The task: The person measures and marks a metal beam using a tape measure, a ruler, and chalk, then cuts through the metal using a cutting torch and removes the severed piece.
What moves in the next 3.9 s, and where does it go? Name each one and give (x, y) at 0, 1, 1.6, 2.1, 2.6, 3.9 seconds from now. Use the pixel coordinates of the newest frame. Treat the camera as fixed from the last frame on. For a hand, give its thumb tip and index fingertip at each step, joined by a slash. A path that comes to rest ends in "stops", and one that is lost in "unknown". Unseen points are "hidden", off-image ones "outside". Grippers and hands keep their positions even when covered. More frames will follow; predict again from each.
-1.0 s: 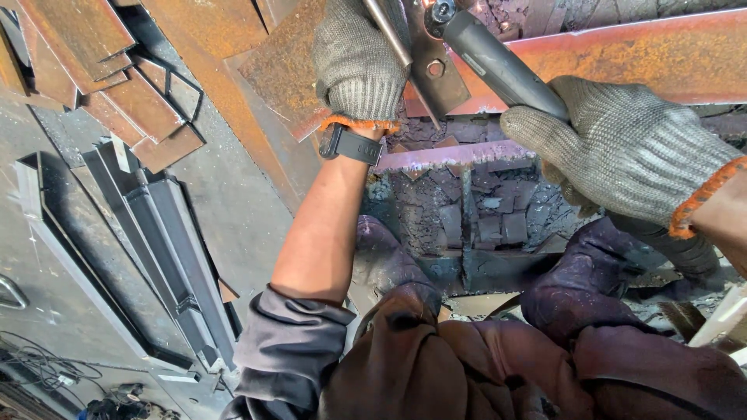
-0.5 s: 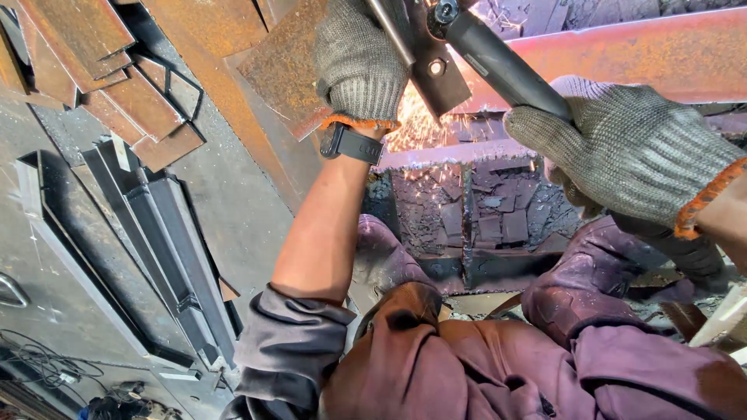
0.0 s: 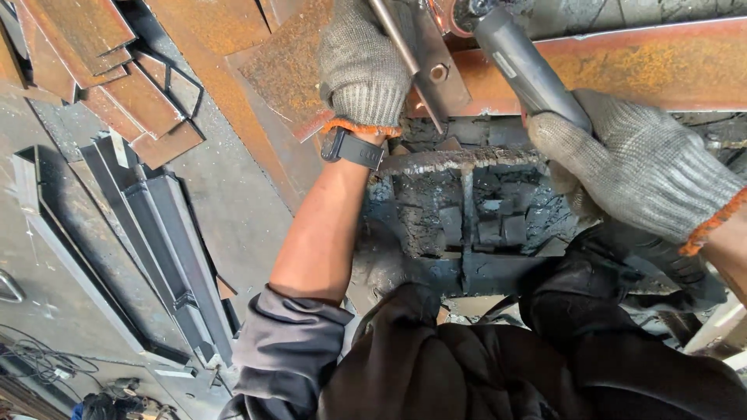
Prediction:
black cutting torch: (523, 68) (502, 74) (540, 90) outside outside outside
metal straightedge guide with handle: (430, 61) (431, 65) (424, 77) (526, 199) (526, 238) (526, 238)
rusty steel plate with chalk marks: (292, 64) (292, 64) (292, 64) (292, 64) (292, 64) outside
left hand: (401, 24)/(385, 20) (410, 30)/(394, 26) (408, 34)/(381, 17) (499, 236)/(502, 195) (490, 223)/(485, 159) (410, 112)/(382, 16)
right hand: (534, 135)/(573, 169) (514, 127)/(556, 163) (548, 153)/(585, 173) (722, 248)/(702, 224) outside (664, 73)/outside

